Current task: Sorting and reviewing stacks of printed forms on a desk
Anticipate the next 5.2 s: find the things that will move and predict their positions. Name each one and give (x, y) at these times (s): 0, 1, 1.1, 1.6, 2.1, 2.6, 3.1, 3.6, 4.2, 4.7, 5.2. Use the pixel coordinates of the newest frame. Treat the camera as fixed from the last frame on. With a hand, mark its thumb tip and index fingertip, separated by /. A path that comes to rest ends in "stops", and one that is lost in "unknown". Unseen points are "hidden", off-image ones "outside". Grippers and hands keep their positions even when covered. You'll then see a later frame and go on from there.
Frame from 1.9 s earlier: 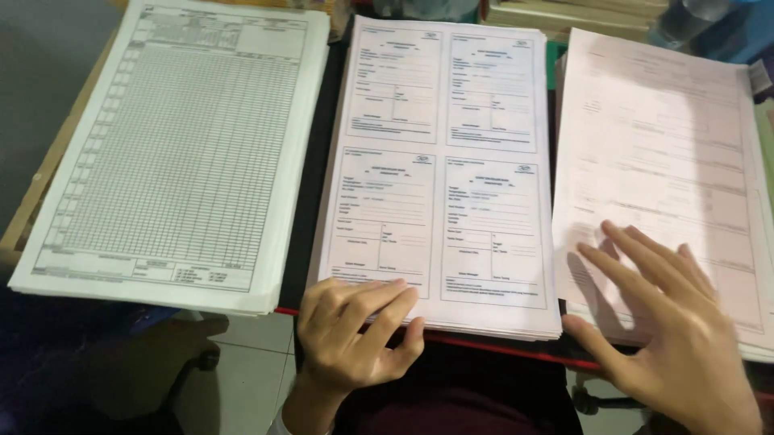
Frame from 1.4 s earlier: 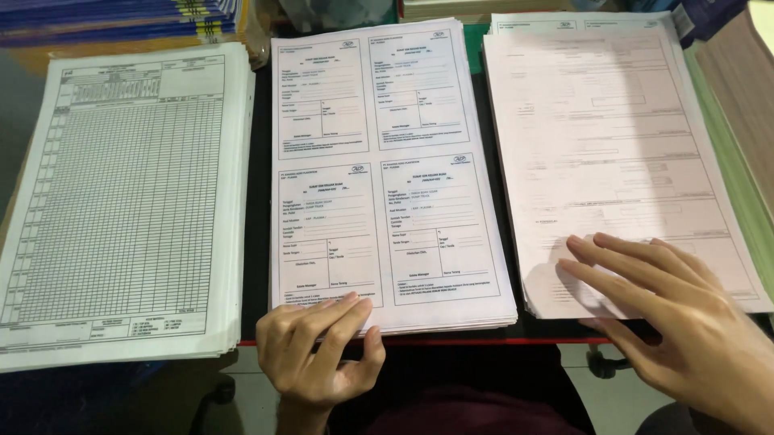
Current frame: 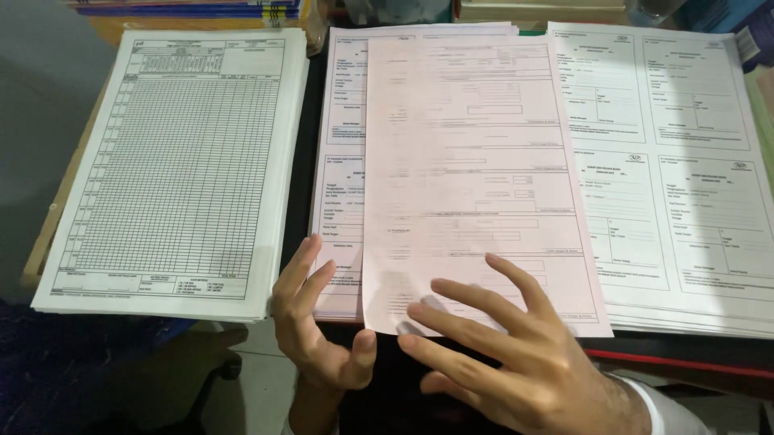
pink form with faded print: (472, 179) (429, 170) (431, 169) (418, 165) (420, 165) stops
white four-panel form: (653, 169) (653, 169) (653, 169) (653, 169) (653, 169) (653, 169) (652, 159) (653, 155) (677, 146) (669, 148) (671, 151)
left hand: (365, 333)/(331, 270) (382, 325)/(358, 272) (382, 319)/(361, 275) (380, 315)/(351, 276) (362, 310)/(359, 271) (355, 310)/(357, 268) (358, 310)/(357, 269) (358, 309)/(358, 269) (354, 307)/(352, 270) stops
right hand: (423, 379)/(412, 335) (491, 351)/(492, 247) (488, 346)/(488, 248) (485, 334)/(483, 255) (515, 316)/(522, 249) (550, 294)/(567, 210) (629, 290)/(634, 216) (617, 275)/(602, 246) (597, 260)/(596, 248) (648, 269)/(623, 247) (602, 267)/(635, 270)

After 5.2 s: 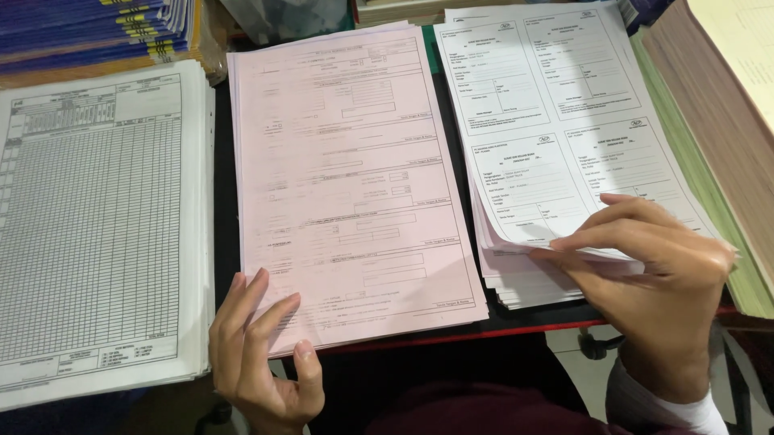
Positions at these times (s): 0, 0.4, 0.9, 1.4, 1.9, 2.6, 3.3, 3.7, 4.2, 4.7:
white four-panel form: (561, 133) (560, 137) (555, 140) (559, 116) (543, 127) (387, 203) (268, 232) (170, 252) (47, 268) outside
left hand: (300, 342)/(295, 302) (301, 343)/(295, 303) (299, 342)/(295, 303) (299, 339)/(297, 301) (309, 334)/(294, 297) (333, 349)/(349, 333) (338, 357)/(321, 338) (158, 357)/(165, 351) (26, 396)/(17, 379) (60, 384)/(16, 365)
right hand: (532, 249)/(560, 246) (578, 237)/(563, 222) (588, 253)/(563, 229) (680, 187)/(670, 168) (584, 213)/(574, 208) (420, 320)/(368, 301) (450, 281)/(405, 282) (415, 329)/(410, 284) (400, 296)/(404, 274) (403, 284)/(399, 276)

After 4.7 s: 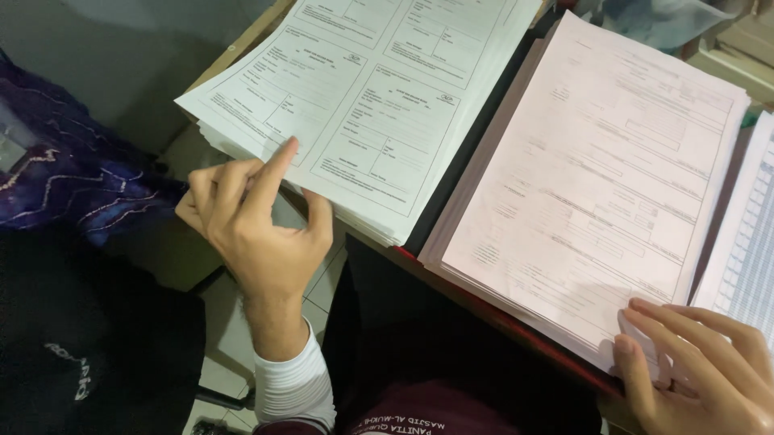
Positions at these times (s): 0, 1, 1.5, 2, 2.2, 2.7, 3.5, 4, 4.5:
pink form with dense dark grid: (750, 254) (750, 254) (750, 254) (750, 254) (750, 254) (750, 254) outside outside (741, 209)
left hand: (300, 186)/(298, 148) (317, 172)/(263, 141) (240, 113)/(236, 96) (360, 217)/(313, 178) (547, 325)/(548, 270) (582, 281)/(573, 167) (645, 263)/(621, 177) (715, 303)/(712, 203) (687, 276)/(706, 219)
right hand: (624, 322)/(630, 314) (621, 316)/(620, 311) (618, 316)/(620, 313) (753, 352)/outside (710, 390)/(770, 310) (733, 386)/(765, 303) outside outside (685, 382)/outside

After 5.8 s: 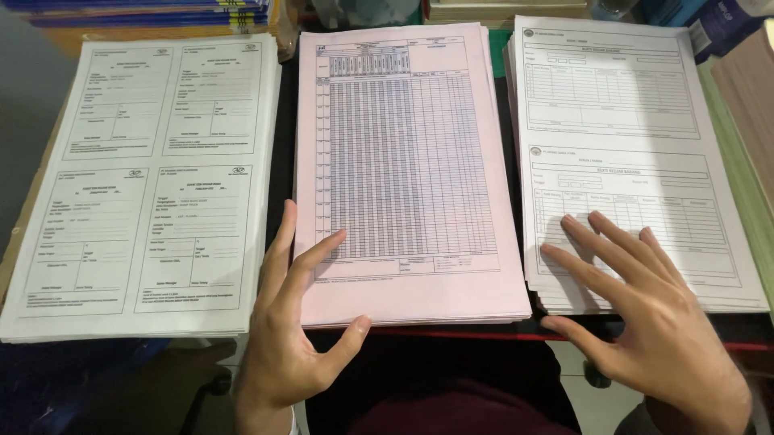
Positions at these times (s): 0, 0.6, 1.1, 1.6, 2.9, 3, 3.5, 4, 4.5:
white form with two tables: (623, 151) (626, 155) (632, 167) (627, 188) (267, 207) (199, 216) (98, 205) (92, 209) (115, 195)
left hand: (366, 319)/(343, 239) (360, 319)/(338, 238) (402, 352)/(379, 310) (551, 343)/(557, 320) (238, 345)/(265, 335) (154, 338)/(184, 345) (38, 350)/(23, 339) outside outside
right hand: (550, 327)/(547, 246) (600, 310)/(568, 272) (607, 295)/(596, 284) (664, 305)/(665, 318) (462, 291)/(465, 301) (450, 294)/(453, 298) (438, 297)/(434, 298) (438, 298)/(435, 299) (444, 292)/(438, 295)

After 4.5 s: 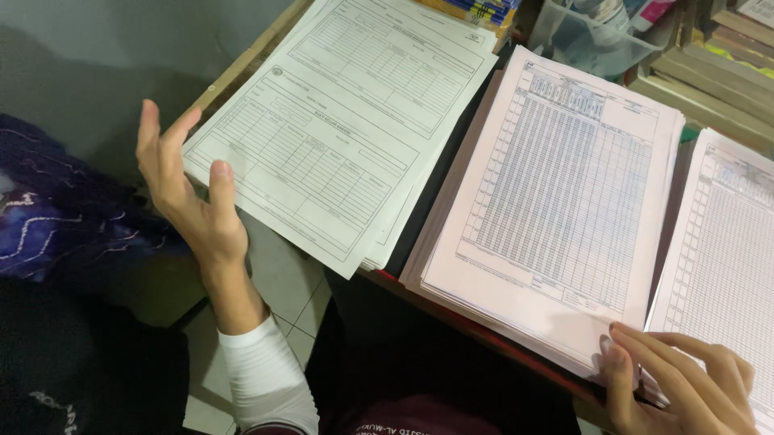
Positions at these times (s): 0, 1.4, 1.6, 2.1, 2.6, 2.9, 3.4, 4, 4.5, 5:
pink form with fine grid: (732, 272) (732, 272) (732, 272) outside outside outside (663, 239) (604, 219) (614, 224) (614, 224)
left hand: (220, 164)/(201, 117) (564, 351)/(570, 327) (627, 382)/(584, 353) (644, 395)/(619, 364) (656, 398)/(613, 357) (566, 314)/(551, 271) (559, 356)/(526, 250) (547, 348)/(531, 266) (543, 345)/(525, 273) (545, 349)/(531, 274)
right hand: (625, 333)/(619, 332) (662, 349)/(654, 349) (714, 367)/(721, 360) (708, 384)/(741, 354) outside outside (562, 397)/(585, 339) (613, 383)/(670, 312) (659, 422)/(705, 343) outside/(718, 371)

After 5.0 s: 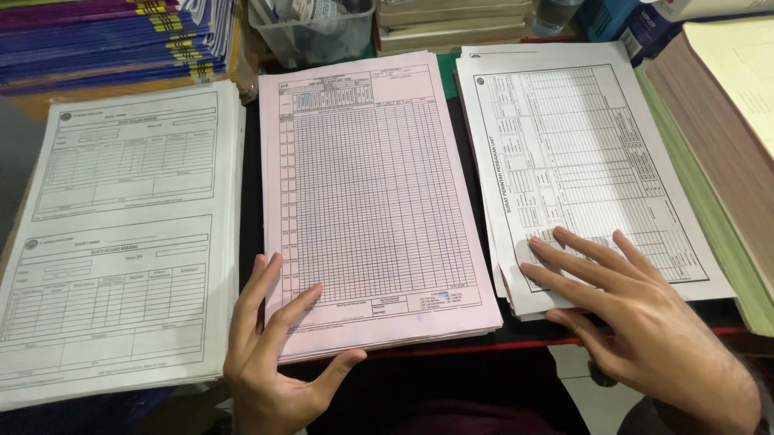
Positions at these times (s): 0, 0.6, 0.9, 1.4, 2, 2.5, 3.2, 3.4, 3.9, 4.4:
white landscape table form: (578, 172) (562, 163) (568, 161) (554, 158) (398, 197) (299, 229) (74, 258) (56, 263) (74, 256) (91, 250)
left hand: (363, 345)/(316, 288) (362, 347)/(314, 288) (363, 344)/(315, 287) (369, 351)/(308, 294) (348, 340)/(356, 313) (279, 344)/(279, 328) (6, 394)/outside outside outside outside
right hand: (556, 317)/(516, 263) (576, 274)/(558, 260) (589, 294)/(541, 247) (613, 224)/(616, 237) (409, 300)/(403, 309) (391, 330)/(392, 309) (436, 297)/(435, 278) (435, 287)/(432, 272) (425, 286)/(423, 276) (485, 278)/(491, 246)

